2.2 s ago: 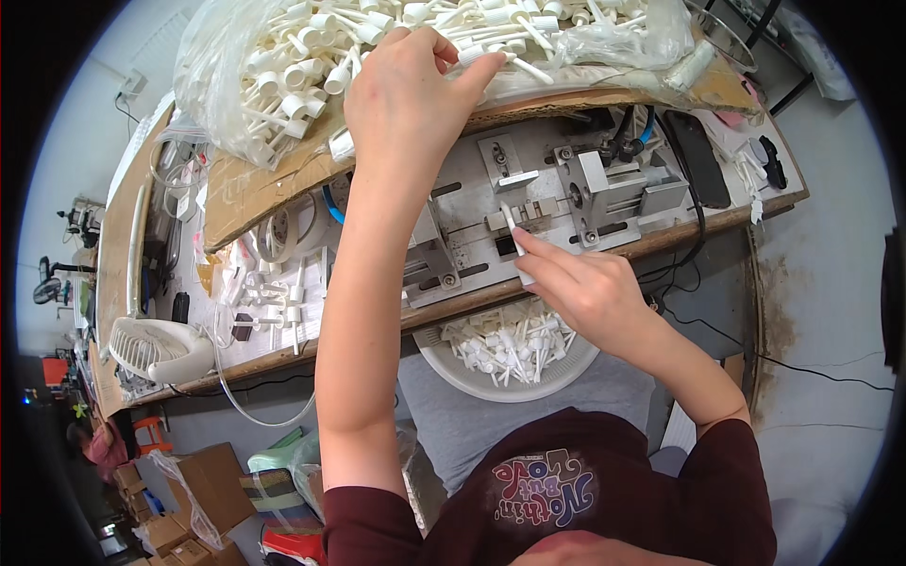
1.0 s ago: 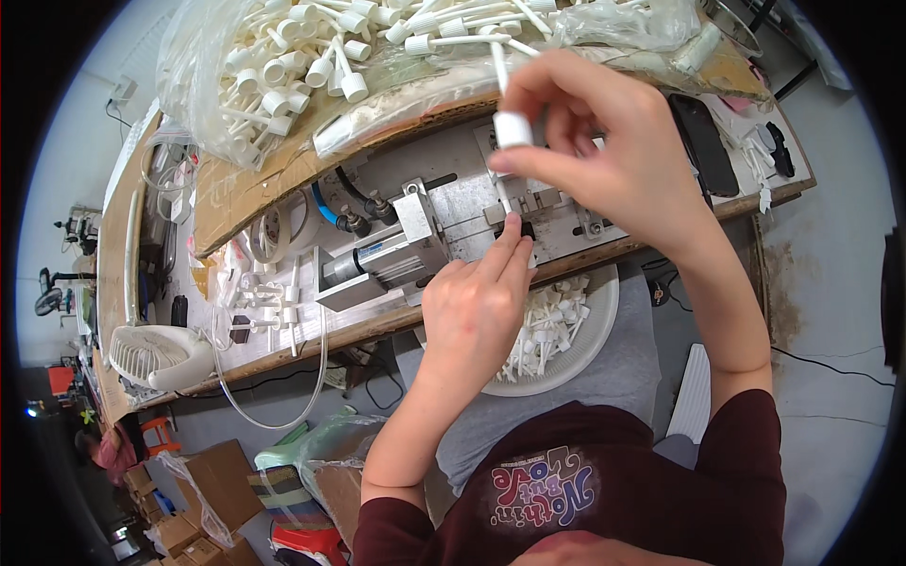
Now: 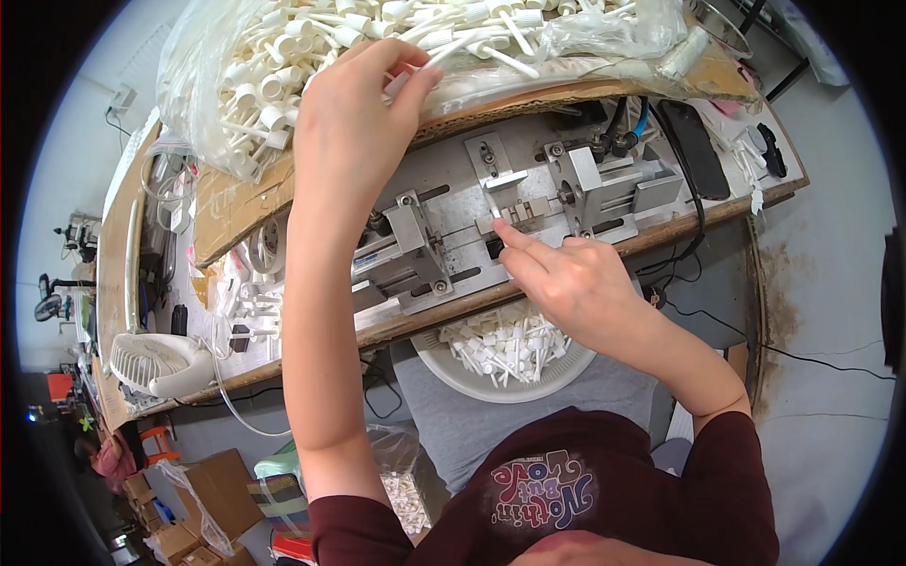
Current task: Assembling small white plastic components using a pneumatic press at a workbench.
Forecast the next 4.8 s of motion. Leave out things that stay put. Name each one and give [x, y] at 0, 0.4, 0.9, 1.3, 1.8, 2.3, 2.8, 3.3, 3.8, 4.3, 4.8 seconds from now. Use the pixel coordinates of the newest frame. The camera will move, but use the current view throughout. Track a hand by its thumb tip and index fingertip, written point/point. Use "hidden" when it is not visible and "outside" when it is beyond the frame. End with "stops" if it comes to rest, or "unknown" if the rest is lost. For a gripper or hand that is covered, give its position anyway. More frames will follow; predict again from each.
white plastic cap with stem: [495, 209] [513, 279] hidden hidden hidden hidden hidden hidden hidden hidden hidden
white plastic cap with stem: [432, 61] [477, 215] [494, 211] [503, 232] [505, 247] hidden hidden hidden hidden hidden hidden
white plastic cap with stem: hidden hidden [412, 30] [477, 15] [577, 203] [502, 255] [495, 213] [513, 248] [497, 212] [502, 319] hidden
white plastic cap with stem: hidden hidden hidden hidden [621, 198] [588, 282] [607, 261] [576, 193] [601, 221] [504, 238] [502, 229]
white plastic cap with stem: hidden hidden hidden [413, 61] [413, 61] [413, 61] [413, 61] [413, 61] [413, 61] [412, 52] [413, 128]
left hand: [431, 76]/[414, 68] [493, 260]/[478, 222] [514, 280]/[512, 252] [517, 275]/[503, 228] [503, 300]/[482, 240] [519, 301]/[517, 265] [519, 285]/[514, 256] [526, 302]/[520, 272] [518, 283]/[515, 252] [414, 69]/[412, 41] [431, 152]/[420, 122]
right hand: [533, 280]/[529, 267] [478, 69]/[472, 35] [439, 44]/[442, 29] outside [537, 228]/[533, 210] [560, 272]/[558, 243] [589, 256]/[583, 230] [572, 248]/[557, 214] [587, 259]/[595, 215] [537, 296]/[526, 273] [515, 274]/[515, 245]

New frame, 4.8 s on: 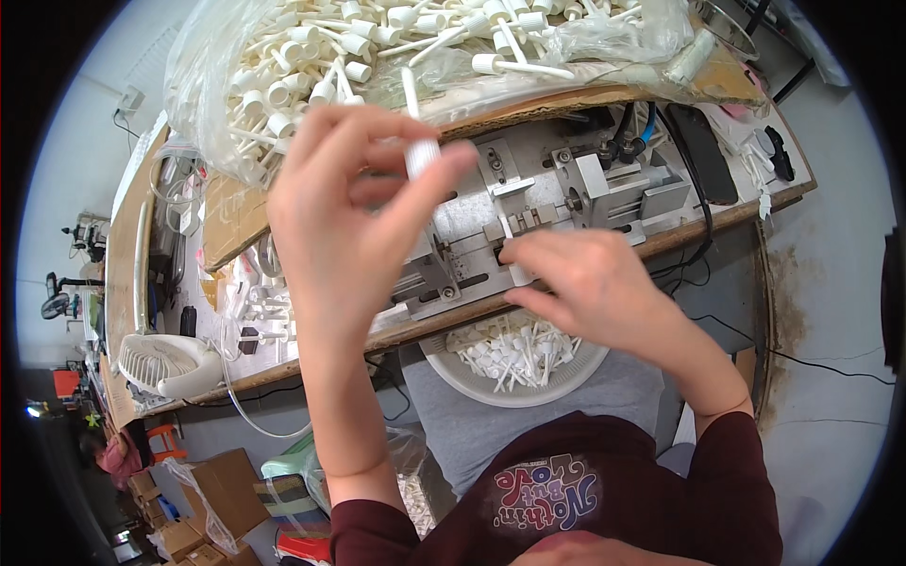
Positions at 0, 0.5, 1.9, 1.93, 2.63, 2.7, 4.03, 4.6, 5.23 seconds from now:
white plastic cap with stem: [418, 137] [504, 222] [576, 221] [577, 220] [569, 196] [564, 196] [501, 246] [504, 218] [518, 299]
white plastic cap with stem: hidden hidden [660, 202] [661, 208] [610, 270] [611, 272] [521, 276] hidden hidden
white plastic cap with stem: [511, 67] [511, 67] [511, 67] [511, 67] [511, 67] [511, 67] [484, 62] [481, 83] [525, 242]
left hand: [436, 161]/[424, 131] [518, 295]/[518, 268] [563, 236]/[571, 211] [564, 234]/[571, 211] [563, 211]/[571, 191] [559, 201]/[565, 183] [514, 305]/[501, 268] [525, 288]/[517, 261] [456, 105]/[431, 71]
right hand: [521, 282]/[521, 252] [502, 36]/[509, 12] [633, 251]/[654, 207] [631, 261]/[653, 216] [588, 313]/[606, 282] [584, 318]/[603, 286] [510, 57]/[518, 40] [504, 112]/[492, 75] [557, 290]/[546, 267]

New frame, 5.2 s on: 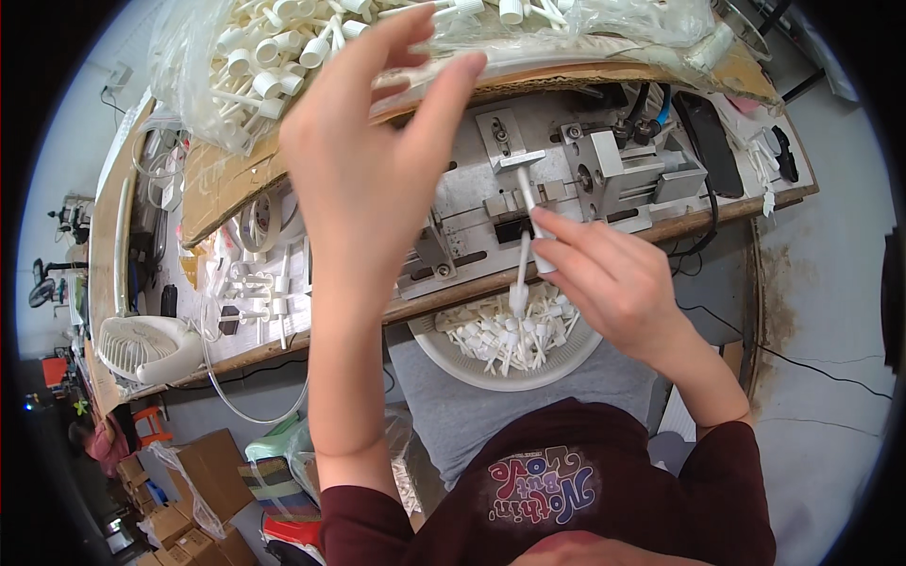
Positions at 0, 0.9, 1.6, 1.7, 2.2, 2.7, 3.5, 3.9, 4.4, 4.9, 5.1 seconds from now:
white plastic cap with stem: [534, 219] [512, 270] hidden hidden hidden hidden hidden hidden hidden hidden hidden
white plastic cap with stem: hidden [461, 45] [505, 201] [507, 208] [507, 187] [518, 248] hidden hidden hidden hidden hidden
white plastic cap with stem: hidden hidden [418, 6] [427, 16] outside [429, 159] [513, 209] [507, 191] [506, 186] hidden hidden
white plastic cap with stem: hidden hidden outside outside outside [533, 163] [641, 203] [627, 219] [593, 225] [518, 221] [509, 212]
left hand: [471, 63]/[444, 25] [497, 68]/[458, 44] [522, 282]/[520, 252] [526, 281]/[523, 254] [525, 272]/[521, 240] [392, 183]/[419, 119] [527, 286]/[533, 256] [523, 268]/[528, 240] [527, 264]/[523, 237] [517, 385]/[521, 361] [475, 389]/[474, 370]
right hand: [563, 273]/[553, 248] [550, 101]/[557, 82] [457, 21]/outside [472, 24]/[451, 5] outside [519, 149]/[476, 108] [625, 235]/[639, 163] [611, 267]/[625, 224] [591, 279]/[594, 238] [543, 273]/[534, 249] [534, 264]/[524, 242]

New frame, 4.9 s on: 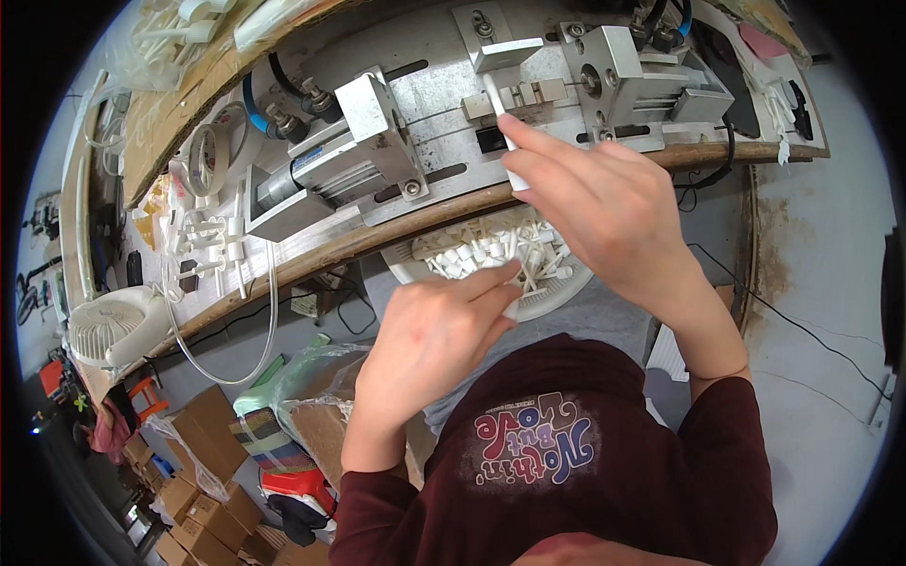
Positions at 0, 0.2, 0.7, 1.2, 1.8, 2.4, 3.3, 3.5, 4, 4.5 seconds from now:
white plastic cap with stem: [504, 127] [493, 118] [507, 154] hidden hidden hidden hidden hidden hidden hidden
white plastic cap with stem: hidden hidden hidden [518, 298] [532, 300] [508, 334] [485, 202] [493, 125] [491, 96] [508, 153]
white plastic cap with stem: hidden hidden hidden hidden hidden hidden hidden hidden outside [540, 129]
left hand: [506, 324]/[510, 295] [457, 324]/[457, 303] [516, 303]/[505, 293] [515, 303]/[505, 293] [513, 300]/[506, 313] [498, 291]/[488, 327] [503, 274]/[497, 222] [507, 208]/[505, 169] [516, 185]/[516, 150] [466, 63]/[447, 29]
right hand: [536, 191]/[526, 161] [524, 180]/[512, 152] [527, 198]/[521, 170] [561, 285]/[558, 265] [551, 290]/[541, 290] [540, 339]/[539, 327] [568, 2]/outside outside outside [567, 187]/[566, 151]

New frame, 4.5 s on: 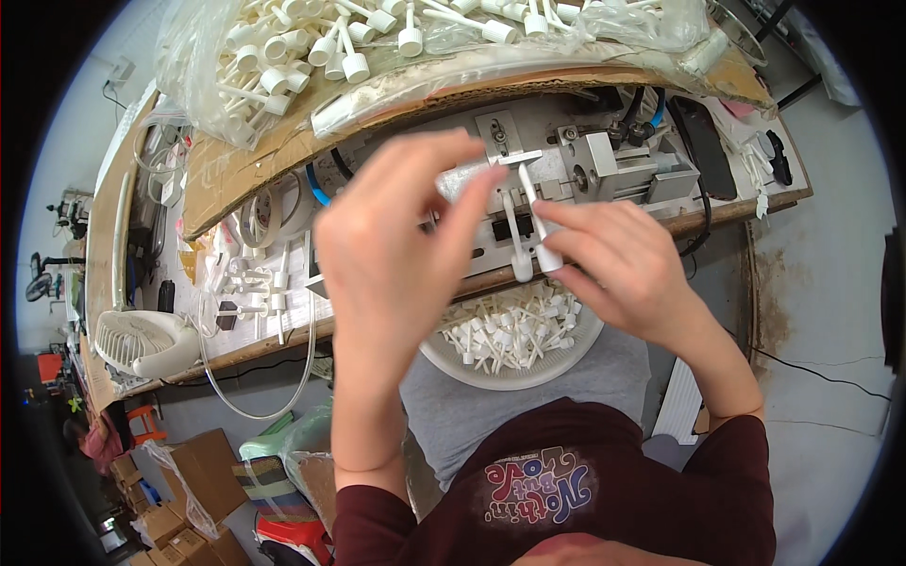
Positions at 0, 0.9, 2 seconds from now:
white plastic cap with stem: [538, 224] [518, 221] hidden
white plastic cap with stem: hidden [445, 127] [504, 190]
left hand: [487, 174]/[474, 147] [480, 180]/[465, 135] [540, 265]/[523, 229]
right hand: [561, 266]/[558, 238] [562, 98]/[572, 73] [549, 5]/outside

